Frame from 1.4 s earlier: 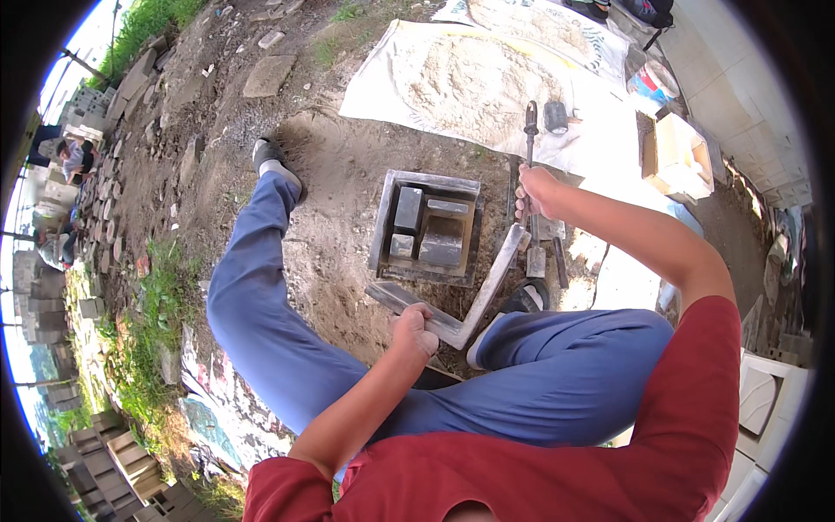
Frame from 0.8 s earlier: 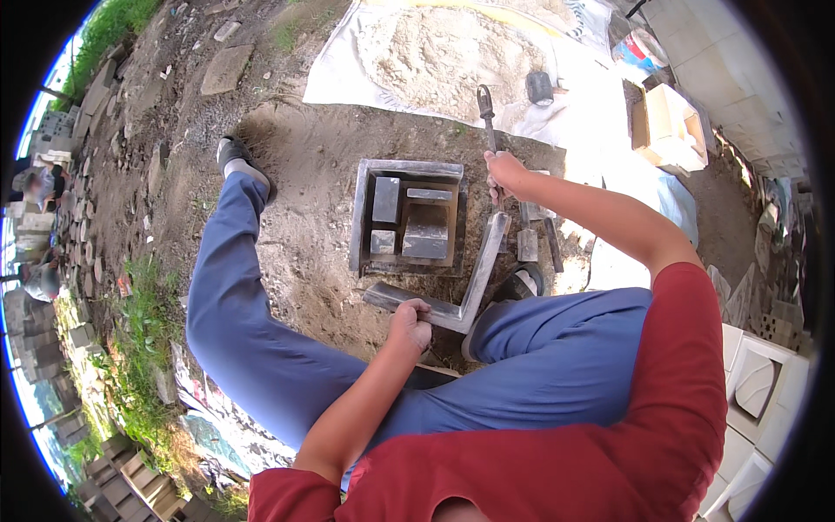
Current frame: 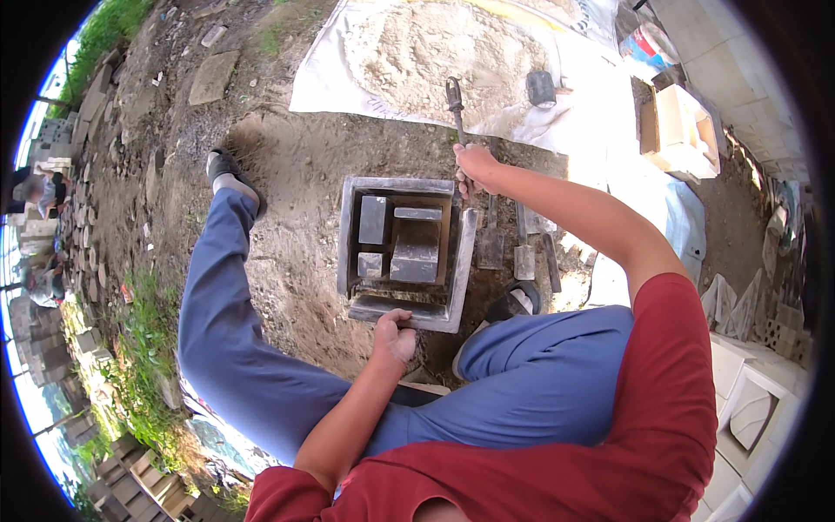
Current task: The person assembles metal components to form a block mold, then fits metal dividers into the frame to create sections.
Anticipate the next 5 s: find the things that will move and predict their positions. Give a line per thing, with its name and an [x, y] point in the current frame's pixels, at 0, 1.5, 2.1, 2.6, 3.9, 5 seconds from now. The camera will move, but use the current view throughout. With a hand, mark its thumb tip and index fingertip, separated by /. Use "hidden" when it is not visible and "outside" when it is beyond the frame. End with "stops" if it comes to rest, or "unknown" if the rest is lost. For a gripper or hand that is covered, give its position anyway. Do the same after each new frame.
L-shaped metal mold wall: [450, 322] [450, 296] stops
left hand: [407, 311]/[400, 312] [405, 293]/[397, 285] [372, 315]/[369, 305] [349, 308]/[348, 299] [365, 305]/[355, 300] [440, 187]/[429, 191]
right hand: [455, 146]/[456, 159] [454, 129]/[454, 146] [451, 125]/[454, 144] [453, 127]/[456, 145] [455, 134]/[455, 146] [473, 155]/[465, 154]

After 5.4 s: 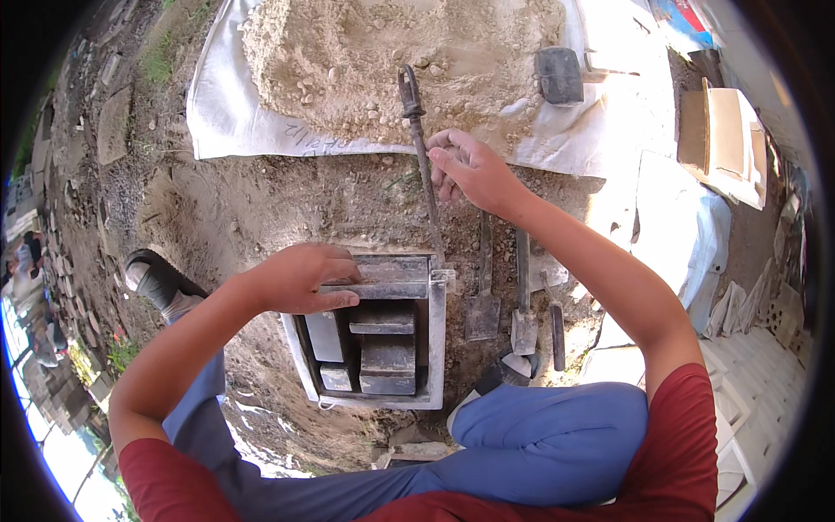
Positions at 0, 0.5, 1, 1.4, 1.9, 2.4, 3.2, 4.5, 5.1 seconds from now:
metal locking rod with loop end: [421, 154] [403, 152] [334, 200] [316, 252] [313, 264] [313, 272] [313, 271] [322, 269] [322, 269]
left hand: [355, 304]/[353, 282] [255, 248]/[284, 240] [254, 255]/[281, 245] [261, 273]/[282, 263] [260, 269]/[265, 256] [261, 270]/[270, 257] [276, 275]/[285, 275] [282, 264]/[285, 285] [289, 282]/[286, 275]
right hand: [433, 154]/[428, 153] [401, 156]/[412, 166] [347, 211]/[359, 207] [334, 259]/[343, 252] [331, 274]/[340, 266] [331, 281]/[339, 273] [332, 282]/[335, 275] [340, 255]/[354, 253] [335, 261]/[353, 260]

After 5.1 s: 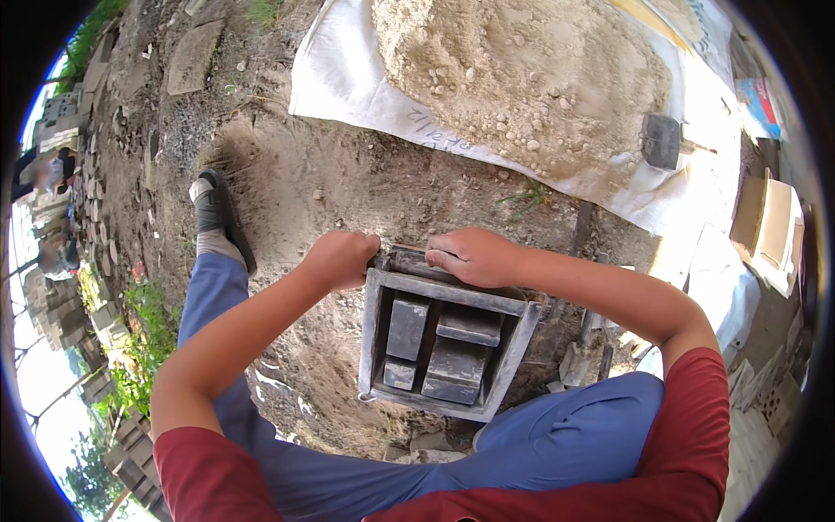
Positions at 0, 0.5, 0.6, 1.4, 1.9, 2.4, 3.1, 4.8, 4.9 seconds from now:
metal locking rod with loop end: [415, 262] [418, 263] [420, 268] [416, 265] [417, 264] [353, 264] stops
left hand: [363, 265]/[362, 257] [359, 278]/[365, 274] [361, 271]/[367, 262] [363, 272]/[360, 262] [369, 281]/[367, 268] [339, 328]/[332, 305] [392, 366]/[388, 365] [391, 363]/[377, 350] [392, 367]/[379, 356]
right hand: [431, 258]/[443, 260] [442, 260]/[452, 259] [446, 281]/[456, 272] [437, 314]/[448, 271] [440, 313]/[448, 267] [464, 212]/[455, 222] [409, 291]/[433, 266] [399, 369]/[377, 352] [389, 376]/[360, 359]

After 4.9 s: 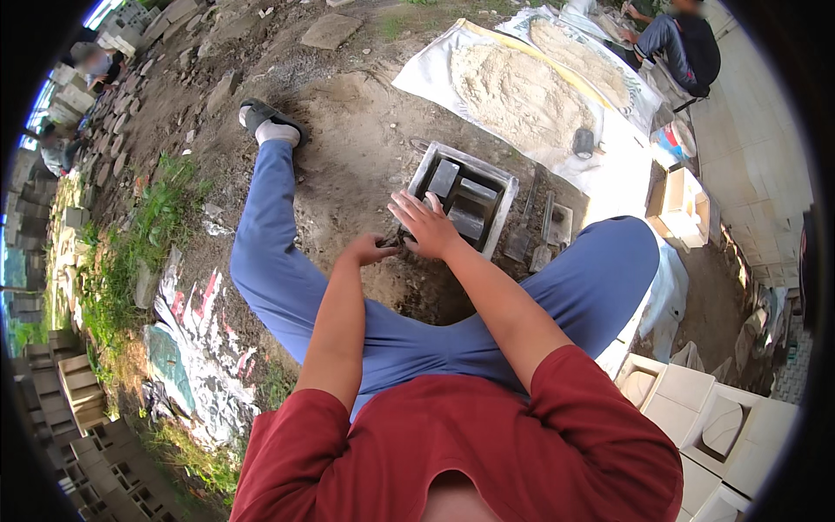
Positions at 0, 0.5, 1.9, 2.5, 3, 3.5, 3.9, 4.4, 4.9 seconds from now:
left hand: [400, 252]/[385, 253] [405, 255]/[382, 251] [396, 239]/[391, 238] [348, 230]/[364, 224] [361, 197]/[377, 202] [354, 189]/[377, 189] [372, 195]/[381, 209] [386, 176]/[393, 179] [418, 166]/[420, 170]
right hand: [406, 239]/[396, 207] [403, 251]/[397, 211] [415, 251]/[397, 211] [413, 251]/[395, 212] [411, 253]/[393, 213] [415, 251]/[399, 208] [412, 247]/[397, 206] [465, 182]/[483, 159] [505, 198]/[508, 198]

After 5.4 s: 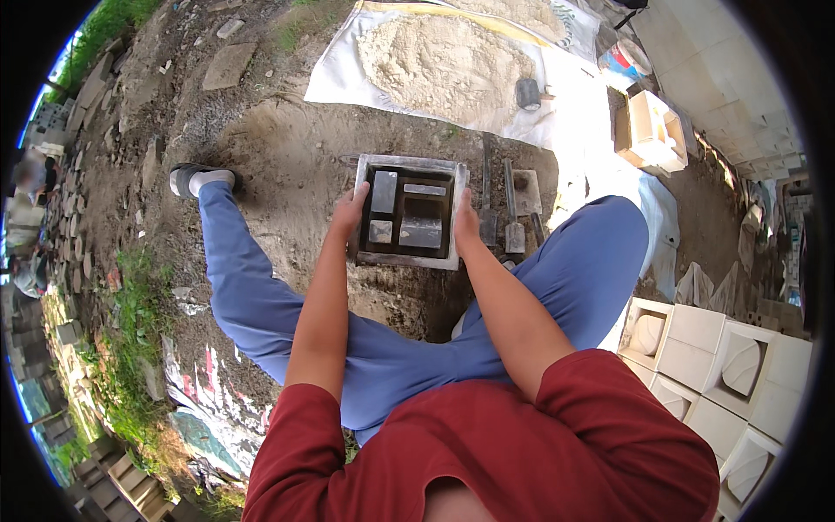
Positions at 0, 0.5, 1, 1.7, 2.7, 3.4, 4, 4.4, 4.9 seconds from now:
left hand: [363, 183]/[368, 189] [368, 180]/[369, 193] [368, 189]/[365, 199] [368, 194]/[363, 210] [368, 190]/[368, 198] [370, 193]/[362, 208] [372, 193]/[372, 205] [375, 195]/[374, 205] [378, 176]/[392, 185]
right hand: [471, 189]/[456, 196] [471, 185]/[460, 203] [461, 192]/[459, 206] [450, 200]/[459, 217] [456, 200]/[469, 200] [448, 204]/[456, 211] [453, 207]/[461, 210] [455, 204]/[463, 209] [483, 194]/[464, 195]

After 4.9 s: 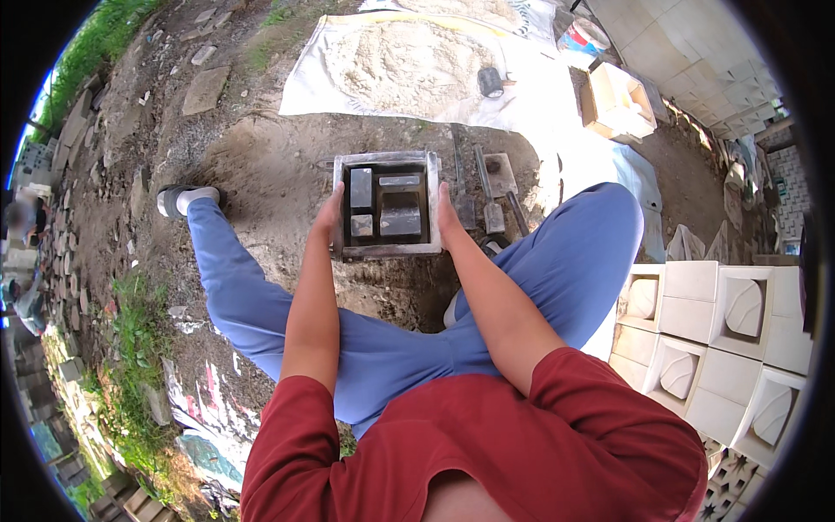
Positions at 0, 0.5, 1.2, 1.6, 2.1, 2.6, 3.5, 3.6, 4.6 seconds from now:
L-shaped metal mold wall: [434, 248] [425, 254] [433, 267] [432, 262] [431, 262] [433, 264] [426, 248] stops
metal block mold with dividers: [386, 204] [374, 213] [380, 224] [380, 220] [378, 220] [382, 221] [377, 205] stops
left hand: [343, 181]/[357, 189] [318, 173]/[341, 180] [326, 188]/[338, 199] [323, 189]/[334, 199] [320, 192]/[333, 197] [327, 180]/[341, 190] [354, 199]/[334, 177] [363, 202]/[340, 179] [365, 207]/[342, 183]
right hand: [444, 182]/[428, 188] [427, 167]/[414, 181] [426, 168]/[420, 193] [425, 167]/[421, 187] [429, 164]/[420, 181] [430, 167]/[423, 191] [404, 184]/[411, 161] [397, 187]/[399, 171] [397, 185]/[402, 184]

